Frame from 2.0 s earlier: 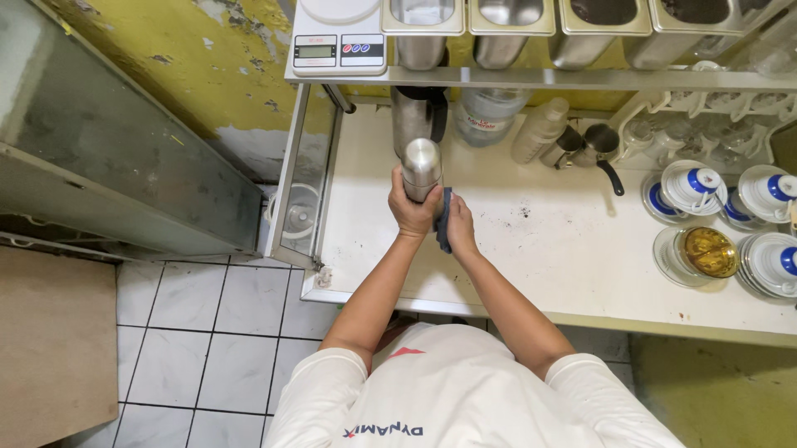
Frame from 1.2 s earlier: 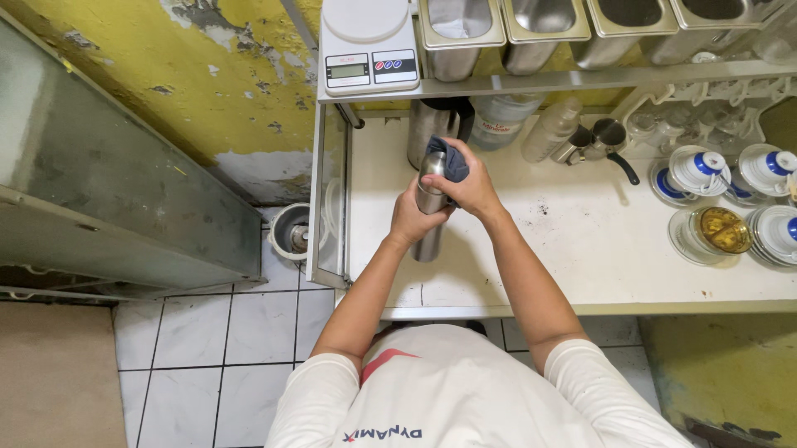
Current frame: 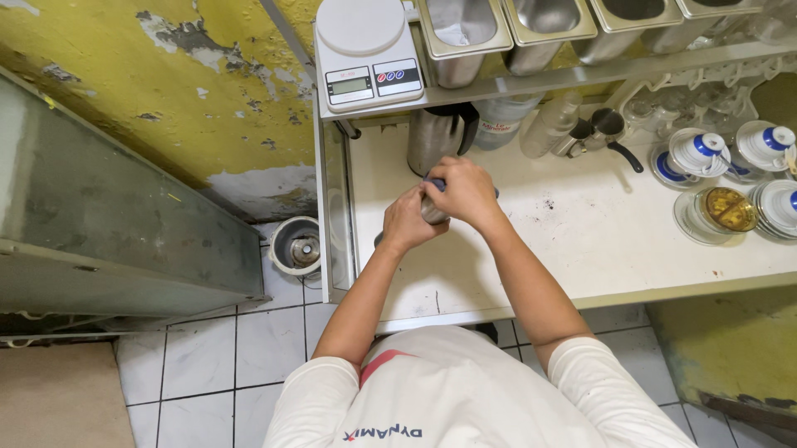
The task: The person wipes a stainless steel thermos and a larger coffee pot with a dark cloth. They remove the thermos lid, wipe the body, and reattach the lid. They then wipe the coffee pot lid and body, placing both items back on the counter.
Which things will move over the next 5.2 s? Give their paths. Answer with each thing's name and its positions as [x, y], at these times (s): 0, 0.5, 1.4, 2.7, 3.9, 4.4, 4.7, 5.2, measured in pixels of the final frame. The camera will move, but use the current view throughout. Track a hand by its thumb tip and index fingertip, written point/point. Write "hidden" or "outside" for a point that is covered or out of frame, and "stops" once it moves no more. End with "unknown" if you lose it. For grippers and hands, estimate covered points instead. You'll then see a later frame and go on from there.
slim stainless steel thermos: [426, 214] [422, 212] [390, 180] [409, 186] [407, 181] [446, 195] [450, 201] [466, 191]
dark blue-grey cloth: [441, 185] [448, 175] [404, 212] [439, 240] [442, 230] [463, 218] [466, 195] [490, 234]
left hand: [447, 224]/[432, 193] [440, 210]/[431, 178] [378, 161]/[382, 156] [416, 173]/[417, 153] [416, 171]/[407, 159] [463, 196]/[446, 180] [460, 184]/[446, 174] [485, 198]/[458, 168]
right hand: [426, 183]/[430, 177] [453, 151]/[432, 147] [398, 226]/[409, 183] [411, 231]/[416, 181] [419, 219]/[431, 182] [464, 169]/[450, 160] [474, 142]/[459, 126] [465, 216]/[468, 173]

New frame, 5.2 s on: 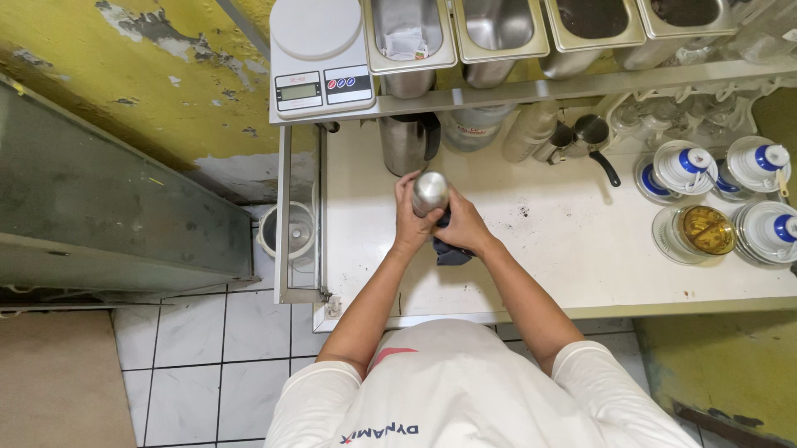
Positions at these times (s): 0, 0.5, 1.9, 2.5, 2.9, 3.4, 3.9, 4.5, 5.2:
slim stainless steel thermos: [430, 202] [459, 184] [451, 170] [441, 166] [428, 142] [424, 136] stops
dark blue-grey cloth: [451, 246] [459, 227] [458, 213] [445, 210] [433, 190] [427, 182] [431, 182] [427, 207] [420, 223]
steel coffee pot with black handle: [407, 141] [405, 140] [359, 148] [360, 148] [361, 149] [360, 148] [361, 150] [362, 166] [365, 208]
black coffee pot lid with white underside: [410, 117] [408, 117] [358, 126] [359, 125] [359, 125] [358, 125] [359, 128] [360, 137] [349, 179]
left hand: [444, 211]/[424, 176] [440, 149]/[421, 136] [383, 170]/[379, 164] [386, 170]/[381, 165] [390, 166]/[385, 154] [389, 164]/[385, 149] [390, 165]/[386, 150] [387, 193]/[381, 179] [380, 223]/[374, 214]
right hand: [427, 227]/[434, 182] [442, 197]/[464, 168] [441, 179]/[467, 149] [433, 177]/[455, 152] [420, 156]/[443, 129] [419, 149]/[438, 124] [419, 149]/[441, 122] [430, 165]/[445, 155] [339, 192]/[371, 137]

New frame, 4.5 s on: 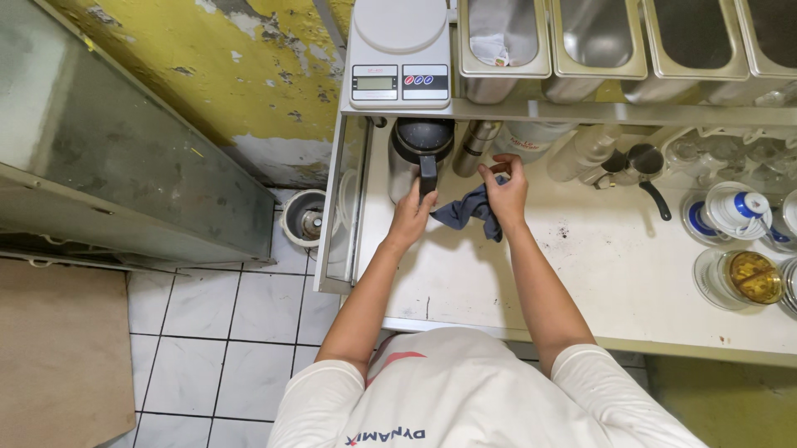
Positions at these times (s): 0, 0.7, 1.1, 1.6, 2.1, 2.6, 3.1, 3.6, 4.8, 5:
dark blue-grey cloth: [472, 210] [476, 227] [478, 236] [491, 223] [486, 250] [483, 249] [468, 267] [469, 243] [497, 252] [505, 243]
steel coffee pot with black handle: [416, 162] [421, 206] [427, 225] [436, 243] [448, 248] stops
black coffee pot lid with white underside: [422, 132] [422, 170] [424, 185] [438, 192] [433, 188] [438, 195] [436, 186] [443, 179] [479, 205] [468, 205]
left hand: [435, 192]/[429, 177] [432, 222]/[424, 211] [405, 212]/[408, 228] [389, 203]/[390, 210] [400, 180]/[390, 176] [467, 229]/[461, 226] [446, 219]/[431, 136] [468, 209]/[418, 141] [484, 238]/[461, 171] [470, 231]/[455, 177]
right hand: [481, 168]/[497, 160] [399, 185]/[436, 134] [425, 215]/[415, 156] [480, 183]/[466, 179] [465, 205]/[467, 187] [484, 198]/[472, 181] [460, 216]/[465, 213] [478, 181]/[474, 178] [501, 191]/[487, 196] [534, 177]/[528, 178]

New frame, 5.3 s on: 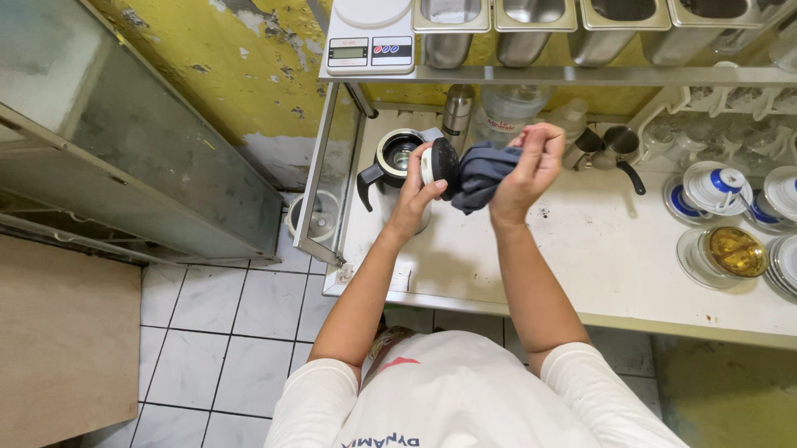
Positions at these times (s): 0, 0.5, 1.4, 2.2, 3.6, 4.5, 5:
dark blue-grey cloth: [483, 174] [450, 206] [461, 191] [467, 178] [475, 155] [490, 179] [496, 169]
black coffee pot lid with white underside: [440, 168] [441, 190] [452, 190] [451, 192] [460, 192] [464, 183] [439, 171]
left hand: [441, 182]/[434, 145] [434, 175]/[449, 163] [443, 174]/[461, 165] [442, 173]/[457, 158] [449, 171]/[465, 168] [433, 158]/[465, 158] [445, 170]/[433, 146]
right hand: [538, 132]/[526, 135] [454, 159]/[443, 140] [472, 166]/[463, 143] [467, 177]/[461, 153] [491, 187]/[489, 163] [490, 173]/[497, 162] [488, 173]/[500, 169]

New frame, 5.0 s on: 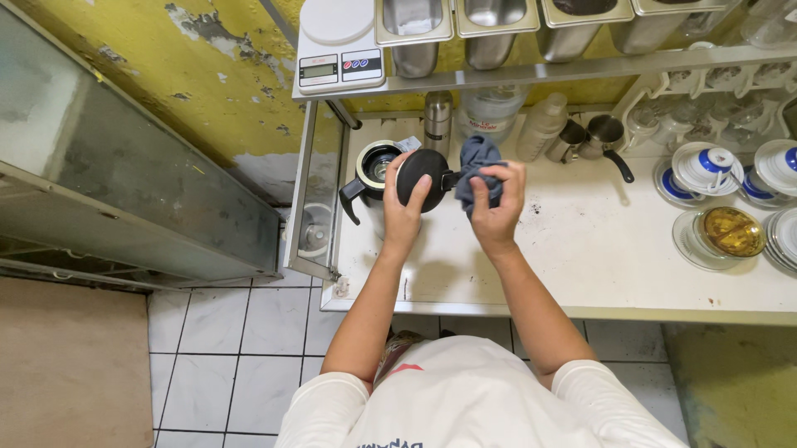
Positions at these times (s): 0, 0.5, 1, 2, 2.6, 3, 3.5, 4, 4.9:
dark blue-grey cloth: [478, 173] [461, 190] [464, 214] [466, 204] [463, 201] [457, 187] [444, 175] [442, 182] [442, 188]
black coffee pot lid with white underside: [422, 180] [415, 186] [415, 187] [420, 193] [428, 199] [415, 198] [416, 196] [420, 200] [410, 182]
left hand: [427, 179]/[414, 156] [420, 188]/[403, 160] [414, 188]/[405, 159] [432, 205]/[402, 165] [447, 221]/[417, 163] [408, 193]/[414, 167] [415, 200]/[419, 165] [417, 202]/[422, 167] [410, 180]/[410, 158]
right hand: [471, 178]/[483, 173] [457, 174]/[463, 167] [451, 173]/[450, 167] [465, 161]/[462, 157] [464, 158]/[464, 152] [482, 167]/[483, 148] [442, 170]/[440, 165] [446, 170]/[443, 168] [435, 178]/[439, 171]

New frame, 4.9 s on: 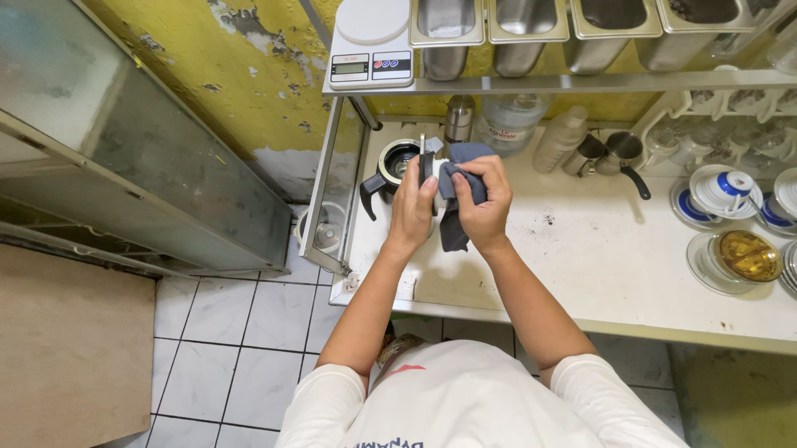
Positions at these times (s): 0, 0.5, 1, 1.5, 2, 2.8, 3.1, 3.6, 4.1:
dark blue-grey cloth: [460, 187] [469, 170] [464, 153] [466, 177] [455, 176] [433, 131] [445, 142] [423, 134] [449, 158]
steel coffee pot with black handle: [398, 184] [398, 184] [398, 184] [398, 184] [398, 184] [377, 194] [375, 198] [382, 196] [386, 191]
black coffee pot lid with white underside: [431, 177] [423, 177] [436, 207] [390, 261] [382, 249] [368, 251] stops
left hand: [430, 176]/[430, 156] [391, 166]/[426, 157] [419, 193]/[439, 178] [407, 269]/[383, 238] [403, 257]/[367, 234] [410, 191]/[376, 150] [417, 199]/[385, 152] [425, 199]/[391, 149] [422, 197]/[392, 148]
right hand: [453, 176]/[458, 170] [452, 197]/[453, 195] [456, 172]/[455, 164] [468, 157]/[473, 151] [454, 159]/[461, 152] [401, 155]/[406, 146] [412, 156]/[413, 153] [417, 167]/[412, 168] [452, 158]/[437, 143]

